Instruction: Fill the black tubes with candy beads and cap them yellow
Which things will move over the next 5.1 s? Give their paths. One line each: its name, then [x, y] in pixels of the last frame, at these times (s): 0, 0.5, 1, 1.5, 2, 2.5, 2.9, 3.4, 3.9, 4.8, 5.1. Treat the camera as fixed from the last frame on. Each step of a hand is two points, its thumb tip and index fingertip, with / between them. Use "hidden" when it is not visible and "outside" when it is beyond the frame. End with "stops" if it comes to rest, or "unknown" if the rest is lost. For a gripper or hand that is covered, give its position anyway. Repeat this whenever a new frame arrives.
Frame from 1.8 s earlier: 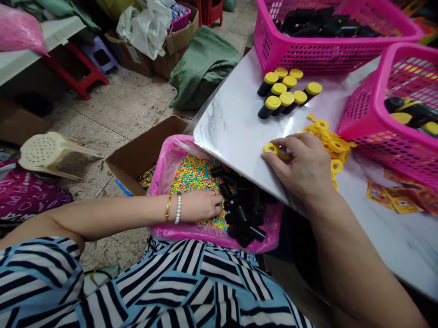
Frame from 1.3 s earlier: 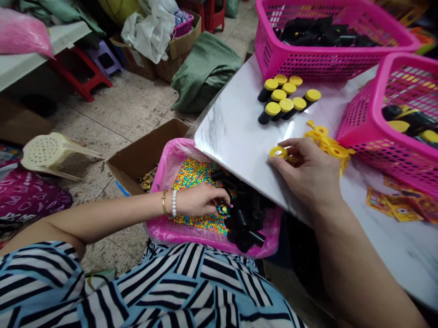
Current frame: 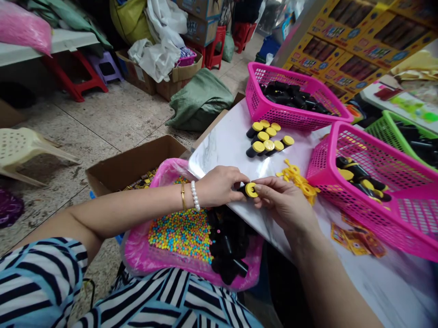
yellow plastic cap: [252, 190] [251, 190] [251, 189] [251, 193] [252, 187] [394, 184] hidden hidden hidden hidden hidden
black plastic tube: hidden hidden hidden hidden hidden hidden [207, 224] [207, 232] [206, 242] [246, 186] [245, 186]
yellow plastic cap: hidden hidden hidden hidden hidden hidden [305, 221] [300, 227] [288, 215] [263, 190] [259, 186]
left hand: [245, 197]/[250, 187] [258, 195]/[253, 197] [256, 201]/[257, 183] [257, 200]/[255, 190] [245, 196]/[246, 190] [212, 227]/[213, 224] [203, 227]/[213, 225] [204, 248]/[200, 250] [203, 254]/[212, 244] [249, 197]/[250, 182] [248, 197]/[250, 183]
right hand: [253, 187]/[255, 185] [254, 185]/[253, 186] [255, 184]/[256, 190] [252, 187]/[258, 187] [248, 192]/[250, 183] [380, 179]/[400, 175] [295, 224]/[300, 219] [290, 223]/[299, 215] unknown

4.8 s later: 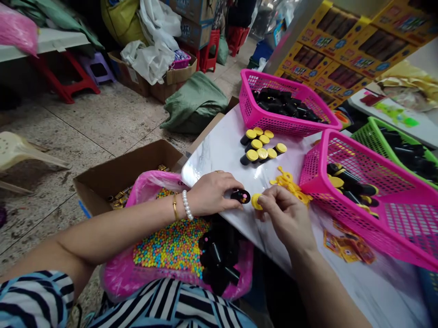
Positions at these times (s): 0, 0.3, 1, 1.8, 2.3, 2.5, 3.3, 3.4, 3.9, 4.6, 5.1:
yellow plastic cap: [257, 201] [254, 196] [245, 197] [244, 196] [245, 201] [245, 201] [246, 195] [245, 197] [246, 194] hidden hidden
left hand: [244, 207]/[244, 192] [243, 207]/[244, 192] [245, 206]/[242, 197] [250, 207]/[243, 203] [253, 188]/[248, 207] [252, 194]/[248, 193] [248, 204]/[250, 195] [248, 204]/[249, 196] [243, 204]/[241, 197] [200, 237]/[199, 235] [198, 247]/[211, 240]
right hand: [259, 194]/[267, 208] [254, 192]/[259, 190] [247, 194]/[252, 195] [247, 191]/[254, 195] [248, 191]/[254, 193] [249, 190]/[256, 192] [262, 195]/[258, 192] [250, 196]/[254, 194] [237, 199]/[241, 190] [329, 196]/[338, 189] [281, 206]/[281, 196]

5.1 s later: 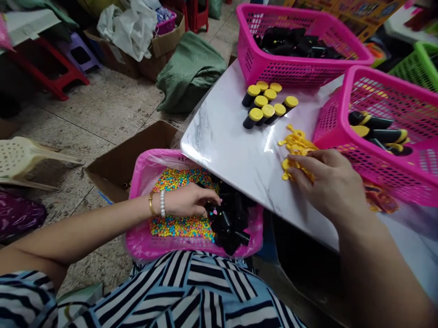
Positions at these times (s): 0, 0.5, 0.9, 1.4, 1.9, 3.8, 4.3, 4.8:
black plastic tube: [211, 209] [234, 191] [248, 170] [242, 172] [239, 170] hidden [389, 144] [389, 144]
yellow plastic cap: hidden [304, 162] [267, 176] [258, 170] [249, 168] hidden [393, 135] [393, 135]
black plastic tube: hidden hidden hidden hidden hidden hidden [196, 202] [201, 212]
left hand: [206, 214]/[218, 207] [231, 198]/[243, 186] [246, 180]/[247, 165] [249, 177]/[250, 162] [252, 176]/[251, 170] [202, 199]/[201, 188] [189, 203]/[190, 205] [198, 215]/[208, 211]
right hand: [289, 165]/[290, 156] [292, 163]/[296, 140] [264, 173]/[263, 173] [264, 156]/[265, 160] [248, 157]/[252, 162] unknown

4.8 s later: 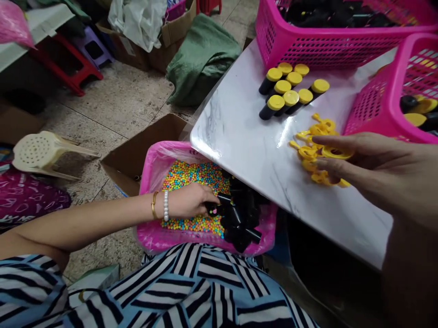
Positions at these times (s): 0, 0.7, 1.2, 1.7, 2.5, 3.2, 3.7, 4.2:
black plastic tube: [211, 208] [265, 165] [263, 168] [261, 168] [262, 169] [269, 168] [265, 166] [260, 165]
yellow plastic cap: hidden [308, 159] [299, 159] [274, 168] [275, 171] [281, 167] [273, 173] [274, 164]
left hand: [208, 211]/[218, 207] [259, 170]/[268, 155] [262, 169]/[270, 161] [265, 172]/[263, 161] [273, 163]/[274, 171] [262, 170]/[272, 172] [276, 157]/[272, 164] [277, 172]/[278, 164]

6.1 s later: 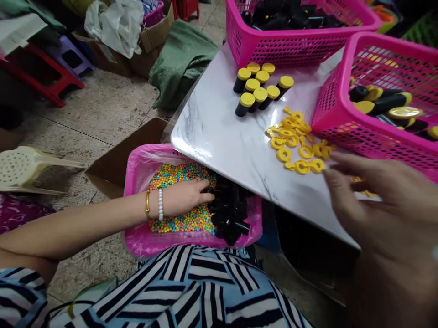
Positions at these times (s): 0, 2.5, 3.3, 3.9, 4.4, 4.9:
black plastic tube: hidden [211, 195] [232, 153] [232, 161] [236, 159] [241, 154]
yellow plastic cap: hidden [293, 156] [240, 152] [240, 156] [243, 155] [253, 150]
left hand: [202, 198]/[212, 199] [211, 203]/[225, 193] [245, 165]/[245, 163] [247, 163]/[249, 150] [245, 160]/[243, 155] [227, 171]/[232, 144]

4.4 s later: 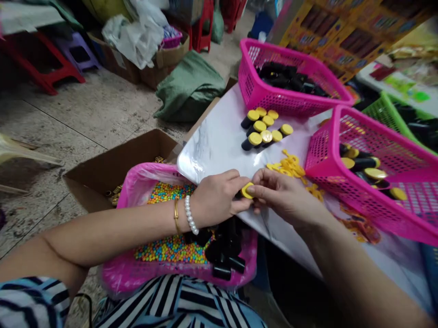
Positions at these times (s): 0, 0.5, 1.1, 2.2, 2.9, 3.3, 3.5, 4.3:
yellow plastic cap: [248, 190] [258, 189] hidden hidden hidden hidden hidden hidden
black plastic tube: hidden hidden [206, 233] [194, 243] [242, 185] [243, 185] [242, 185] [237, 186]
yellow plastic cap: hidden hidden hidden [293, 193] [257, 200] [244, 205] [240, 205] [247, 186]
left hand: [249, 195]/[247, 189] [231, 203]/[240, 178] [194, 250]/[190, 249] [187, 242]/[196, 241] [239, 190]/[244, 180] [242, 192]/[248, 181] [240, 191]/[245, 182] [240, 191]/[239, 185]
right hand: [246, 189]/[255, 186] [253, 198]/[264, 187] [325, 185]/[331, 177] [290, 195]/[292, 184] [258, 191]/[260, 195] [268, 208]/[267, 196] [239, 219]/[239, 205] [241, 192]/[243, 180]

